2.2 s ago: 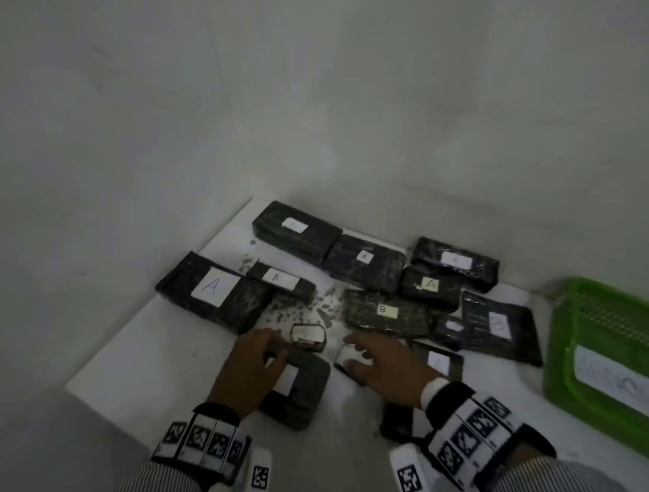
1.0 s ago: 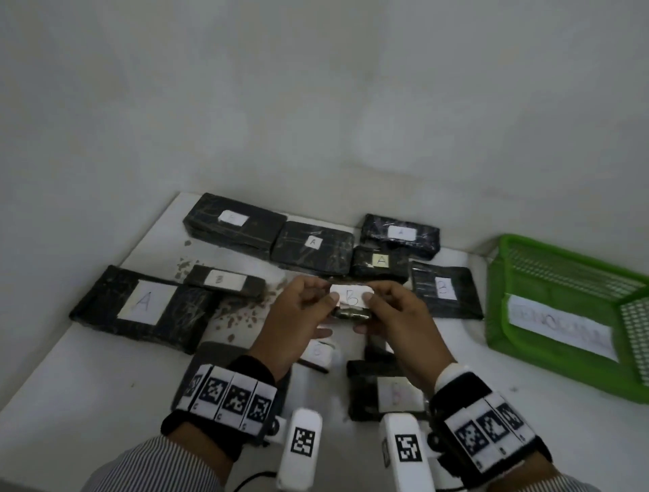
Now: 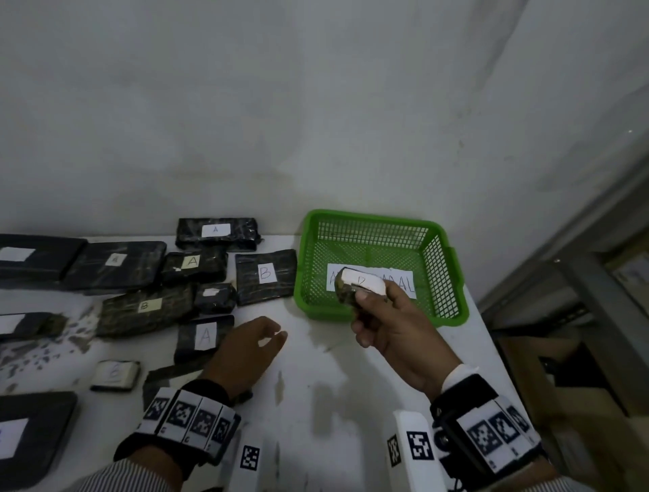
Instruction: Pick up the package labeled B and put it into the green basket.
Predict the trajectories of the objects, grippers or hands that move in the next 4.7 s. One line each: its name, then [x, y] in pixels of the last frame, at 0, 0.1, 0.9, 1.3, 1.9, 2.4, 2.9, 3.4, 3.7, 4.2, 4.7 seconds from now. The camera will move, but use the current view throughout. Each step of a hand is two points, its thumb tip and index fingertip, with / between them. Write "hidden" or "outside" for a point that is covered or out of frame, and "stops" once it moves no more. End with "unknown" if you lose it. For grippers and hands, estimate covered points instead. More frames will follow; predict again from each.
small olive-wrapped package with white B label: [360, 286] [365, 285] [356, 299] [357, 301] [342, 300] [321, 301] [306, 303] [305, 300] [312, 300] [321, 299] [312, 300]
left hand: [283, 331]/[280, 332] [279, 335]/[274, 337] [266, 368]/[266, 370] [267, 361]/[264, 368] [296, 322]/[291, 336] [301, 307]/[305, 293] [288, 295]/[294, 297] [308, 296]/[309, 294] [289, 296]/[303, 294] [316, 323]/[311, 275] [311, 311]/[307, 293]
right hand: [357, 296]/[356, 287] [358, 297]/[363, 284] [353, 279]/[366, 283] [347, 289]/[353, 282] [336, 304]/[340, 287] [326, 307]/[327, 279] [316, 317]/[313, 285] [302, 324]/[307, 299] [316, 302]/[316, 288] [322, 303]/[321, 290] [322, 300]/[316, 290]

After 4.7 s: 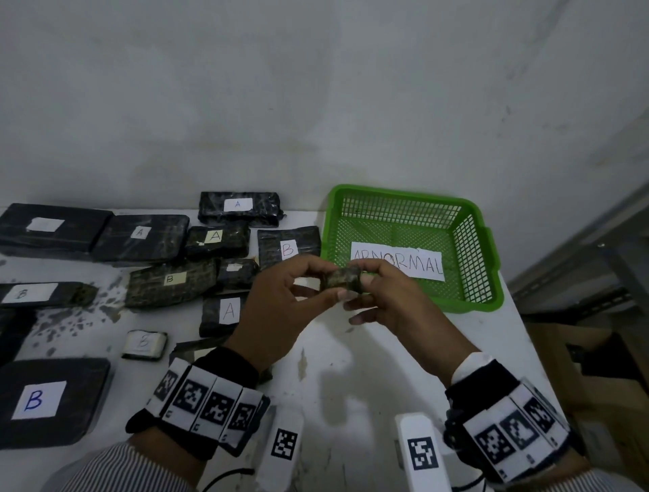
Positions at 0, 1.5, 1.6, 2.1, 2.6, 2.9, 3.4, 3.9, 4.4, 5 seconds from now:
small olive-wrapped package with white B label: [343, 280] [371, 266] [381, 250] [361, 223] [351, 219] [344, 222] stops
medium dark package with red B label: [200, 352] [200, 352] [200, 352] [200, 352] [200, 352] [200, 352] [211, 371] [154, 320] [73, 284] [104, 288]
left hand: [342, 292]/[337, 273] [338, 243]/[348, 261] [336, 236]/[334, 251] [326, 258]/[328, 252] [314, 257]/[316, 266] [219, 288]/[225, 299] [190, 387]/[184, 361] [118, 314]/[117, 297] [55, 286]/[47, 253] [92, 294]/[85, 257]
right hand: [353, 280]/[346, 269] [374, 286]/[374, 257] [384, 267]/[386, 241] [361, 234]/[372, 219] [356, 228]/[363, 216] [319, 238]/[327, 244] [225, 359]/[253, 350] [203, 299]/[224, 292] [105, 290]/[161, 251] [134, 279]/[156, 262]

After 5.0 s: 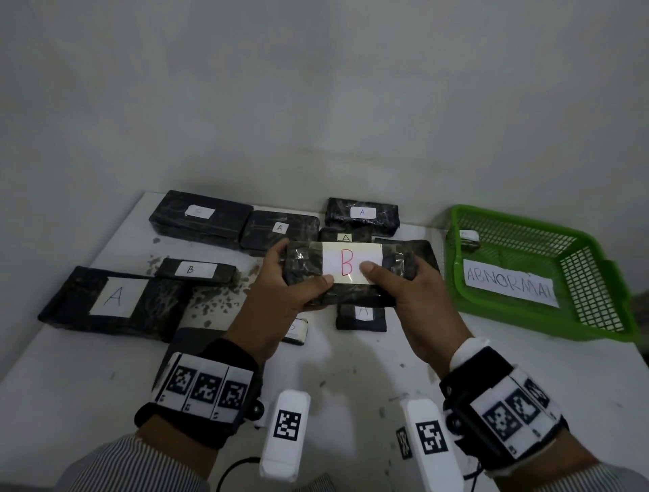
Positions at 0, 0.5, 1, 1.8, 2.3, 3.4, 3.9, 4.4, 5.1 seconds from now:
medium dark package with red B label: [350, 272] [374, 278] [373, 288] [376, 288] [376, 292] [376, 275] [376, 278] stops
left hand: [328, 276]/[308, 243] [347, 268]/[344, 259] [333, 265]/[335, 261] [342, 262]/[343, 263] [345, 271]/[345, 266] [342, 274]/[333, 260] [342, 266]/[334, 251] [380, 269]/[379, 261] [368, 267]/[376, 259]
right hand: [365, 267]/[370, 255] [373, 285]/[395, 259] [385, 268]/[399, 255] [392, 264]/[394, 261] [393, 274]/[395, 272] [389, 286]/[405, 247] [391, 268]/[402, 258] [395, 262]/[372, 254] [384, 265]/[368, 263]

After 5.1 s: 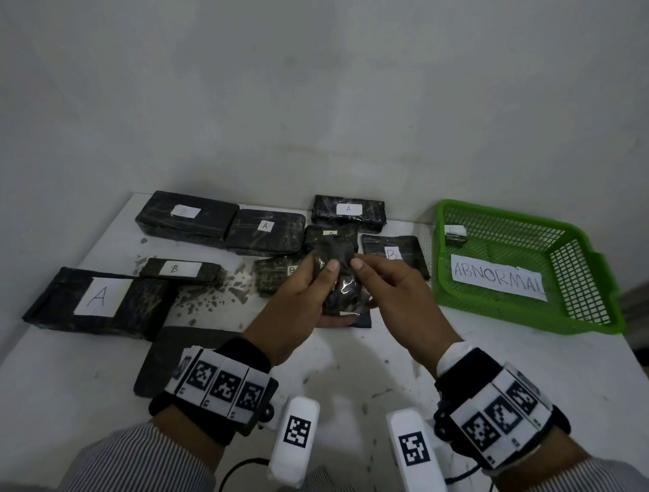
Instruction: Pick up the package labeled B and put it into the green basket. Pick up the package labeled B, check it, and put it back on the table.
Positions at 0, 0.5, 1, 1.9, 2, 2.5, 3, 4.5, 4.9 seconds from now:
medium dark package with red B label: [339, 276] [349, 262] [344, 271] [379, 289] [388, 305] [454, 280] [516, 257] [484, 263] [484, 263]
large flat black package with blue B label: [182, 355] [182, 355] [182, 355] [182, 355] [182, 355] [182, 355] [182, 355] [182, 355] [206, 372]
left hand: [338, 262]/[350, 254] [310, 260]/[328, 256] [347, 256]/[356, 258] [354, 259]/[353, 274] [370, 275]/[347, 259] [427, 253]/[416, 257] [461, 244]/[449, 231] [260, 332]/[262, 333] [180, 363]/[166, 343]
right hand: [355, 259]/[338, 257] [384, 252]/[377, 252] [345, 282]/[353, 280] [395, 290]/[393, 292] [403, 299]/[397, 301] [494, 275]/[492, 259] [544, 251]/[543, 247] [332, 330]/[335, 339] [231, 348]/[247, 372]

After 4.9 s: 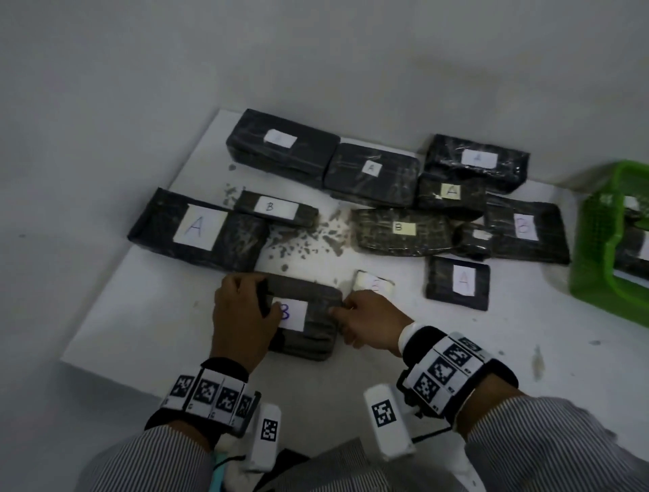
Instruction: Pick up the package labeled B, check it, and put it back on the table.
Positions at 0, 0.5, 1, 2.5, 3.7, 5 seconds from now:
large flat black package with blue B label: [289, 314] [383, 268] [515, 233] [468, 310] [467, 271] [480, 260]
left hand: [276, 311]/[262, 287] [348, 260]/[328, 236] [544, 270]/[507, 202] [478, 274]/[474, 306] [496, 296]/[454, 237] [494, 250]/[471, 275]
right hand: [331, 308]/[346, 335] [439, 238]/[438, 254] [599, 261]/[647, 226] [560, 297]/[571, 295] [537, 302]/[566, 268] [603, 268]/[589, 264]

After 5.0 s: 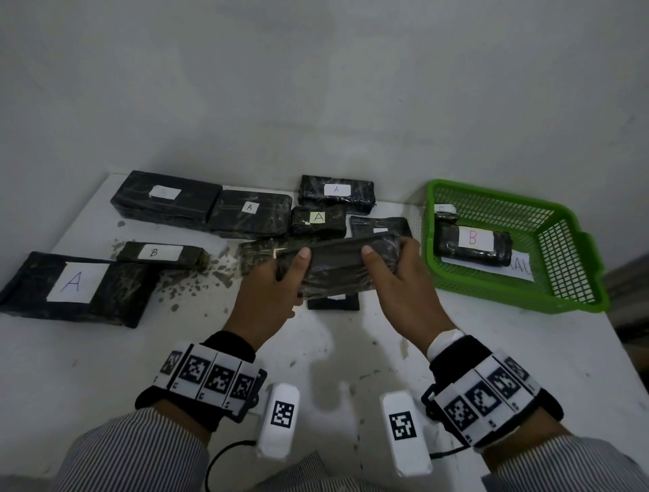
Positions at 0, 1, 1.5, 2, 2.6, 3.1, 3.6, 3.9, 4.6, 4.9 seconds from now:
large flat black package with blue B label: [338, 266] [344, 276] [340, 283] [338, 281] [335, 273] [333, 275] [338, 276] [338, 274] [343, 274] [340, 279]
left hand: [305, 248]/[307, 274] [308, 251]/[322, 272] [298, 246]/[311, 264] [316, 259]/[300, 261] [324, 276]/[282, 234] [319, 285]/[297, 249] [324, 269]/[297, 244] [318, 258]/[298, 251] [283, 266]/[289, 263] [329, 243]/[337, 262]
right hand: [367, 246]/[379, 248] [366, 233]/[387, 254] [389, 239]/[385, 259] [344, 257]/[373, 246] [343, 269]/[386, 223] [345, 280]/[382, 225] [351, 272]/[370, 252] [360, 264]/[374, 248] [362, 272]/[371, 241] [350, 295]/[347, 258]

